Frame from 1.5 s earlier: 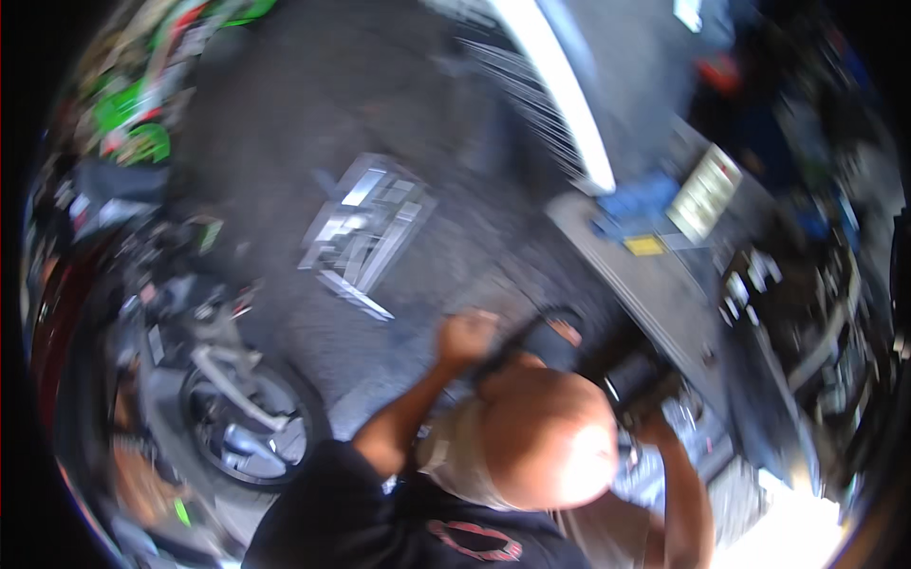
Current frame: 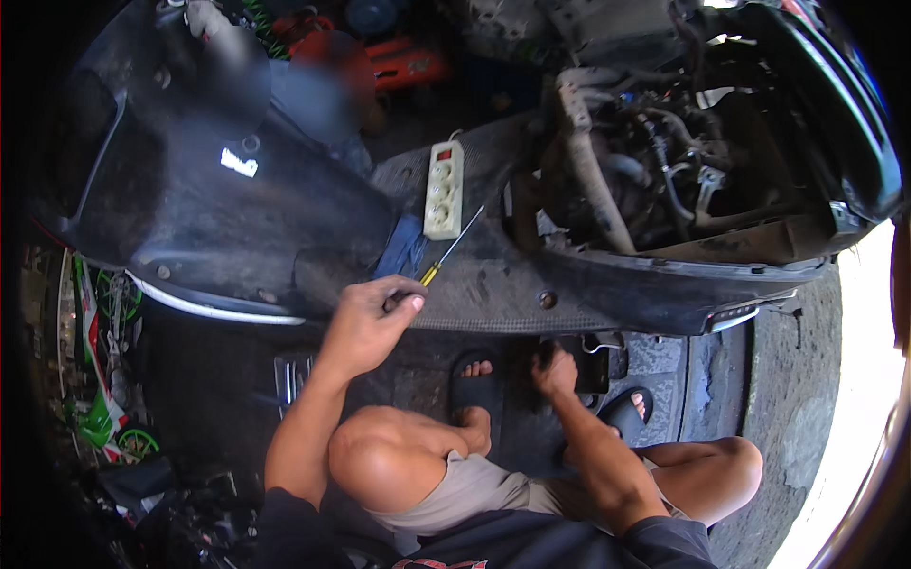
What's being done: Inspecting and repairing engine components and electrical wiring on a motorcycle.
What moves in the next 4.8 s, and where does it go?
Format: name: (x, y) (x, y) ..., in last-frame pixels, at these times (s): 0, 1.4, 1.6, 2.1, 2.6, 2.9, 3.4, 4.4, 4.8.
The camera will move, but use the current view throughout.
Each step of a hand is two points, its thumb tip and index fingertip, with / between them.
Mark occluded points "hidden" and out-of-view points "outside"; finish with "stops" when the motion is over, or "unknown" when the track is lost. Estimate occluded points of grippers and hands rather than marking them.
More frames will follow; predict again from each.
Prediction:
yellow-handled screwdriver: (438, 265) (633, 232) (639, 239) (618, 222) (436, 271) hidden hidden (407, 281) (407, 281)
left hand: (415, 301)/(414, 292) (652, 196)/(644, 212) (654, 194)/(648, 213) (638, 179)/(636, 205) (476, 213)/(463, 214) (437, 258)/(425, 250) (615, 121)/(602, 117) (591, 117)/(578, 126) (588, 124)/(577, 123)
right hand: (532, 358)/(543, 348) (694, 276)/(678, 264) (701, 275)/(679, 266) (666, 258)/(627, 267) (629, 197)/(640, 187) (613, 159)/(608, 158) (610, 140)/(602, 149) (582, 120)/(570, 120) (592, 140)/(579, 138)

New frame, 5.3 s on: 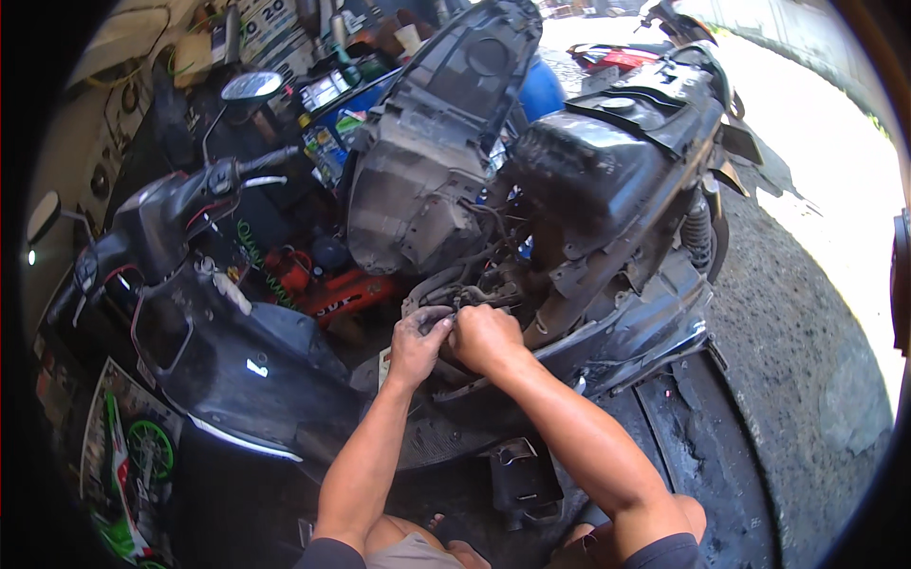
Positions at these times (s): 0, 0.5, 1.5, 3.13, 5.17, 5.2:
small black fuel injector: (457, 307) (466, 327) (487, 342) (504, 310) (457, 353) (458, 352)
left hand: (448, 320)/(449, 312) (451, 332)/(460, 315) (381, 478)/(386, 474) (393, 498)/(396, 496) (430, 357)/(437, 307) (429, 358)/(439, 307)
right hand: (456, 332)/(470, 331) (481, 350)/(467, 322) (487, 362)/(475, 342) (496, 335)/(491, 303) (469, 361)/(464, 341) (469, 362)/(465, 344)

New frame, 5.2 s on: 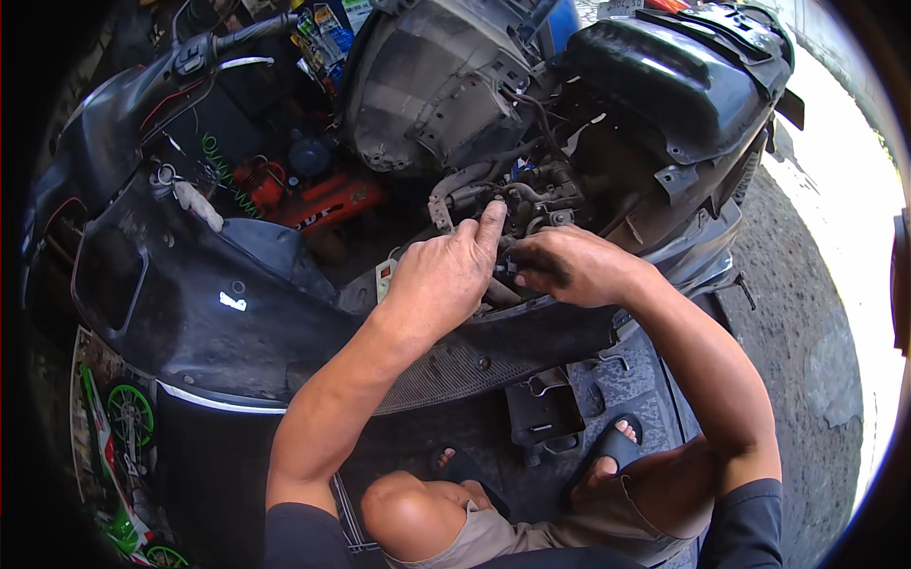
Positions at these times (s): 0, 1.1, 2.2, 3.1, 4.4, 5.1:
left hand: (469, 272)/(488, 206) (495, 278)/(500, 218) (478, 230)/(473, 250) (465, 222)/(469, 252) (347, 356)/(361, 362) (361, 515)/(358, 518)
right hand: (524, 277)/(514, 254) (525, 283)/(523, 273) (521, 279)/(521, 260) (527, 282)/(532, 274) (546, 277)/(524, 241) (576, 409)/(570, 406)

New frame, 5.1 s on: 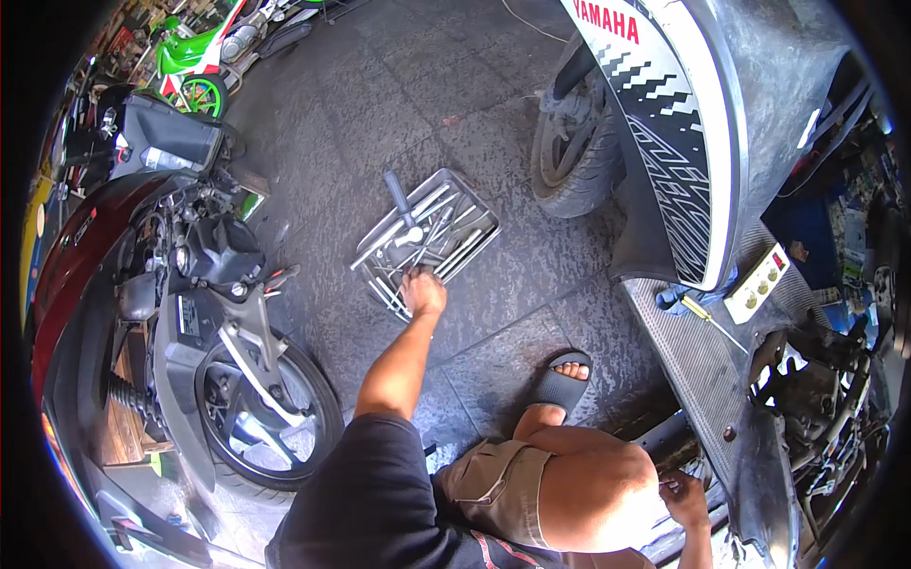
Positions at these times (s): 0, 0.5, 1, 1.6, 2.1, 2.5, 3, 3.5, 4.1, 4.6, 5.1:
left hand: (441, 279)/(433, 275) (428, 279)/(418, 275) (400, 275)/(396, 266) (416, 270)/(413, 269) (406, 280)/(407, 283) (409, 264)/(403, 263) (422, 258)/(429, 240) (398, 261)/(392, 257) (393, 277)/(392, 274) (393, 271)/(388, 272) (377, 274)/(373, 272)
right hand: (664, 491)/(664, 482) (683, 390)/(691, 378) (704, 305)/(721, 292) (734, 297)/(746, 267) (751, 364)/(763, 342) (763, 402)/(767, 420) (760, 436)/(762, 446) (764, 465)/(767, 475) (754, 459)/(757, 469) (746, 465)/(749, 479) (731, 457)/(733, 471)

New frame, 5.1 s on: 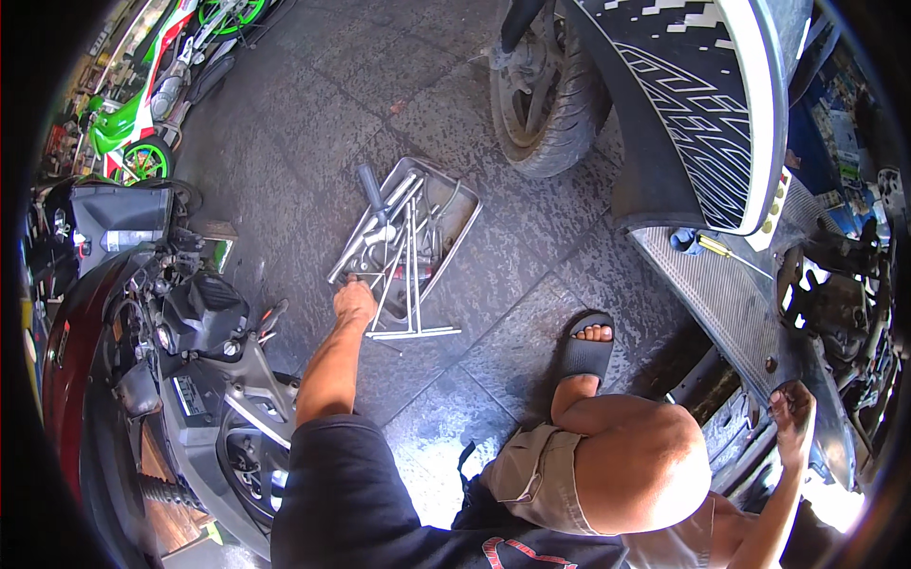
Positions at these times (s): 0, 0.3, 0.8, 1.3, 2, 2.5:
long steel T-handle socket wrench: (359, 276) (336, 304) (354, 361) (577, 205) (629, 277) (697, 260)
steel T-handle wrench: (416, 270) (416, 270) (416, 270) (416, 270) (465, 298) (395, 249)
left hand: (363, 290)/(358, 289) (341, 316)/(335, 313) (364, 372)/(356, 380) (522, 372)/(508, 336) (457, 339)/(443, 331) (400, 274)/(393, 269)
right hand: (775, 392)/(779, 404) (757, 383)/(765, 392) (755, 378)/(758, 384) (593, 281)/(582, 297) (641, 318)/(641, 315) (737, 310)/(717, 326)

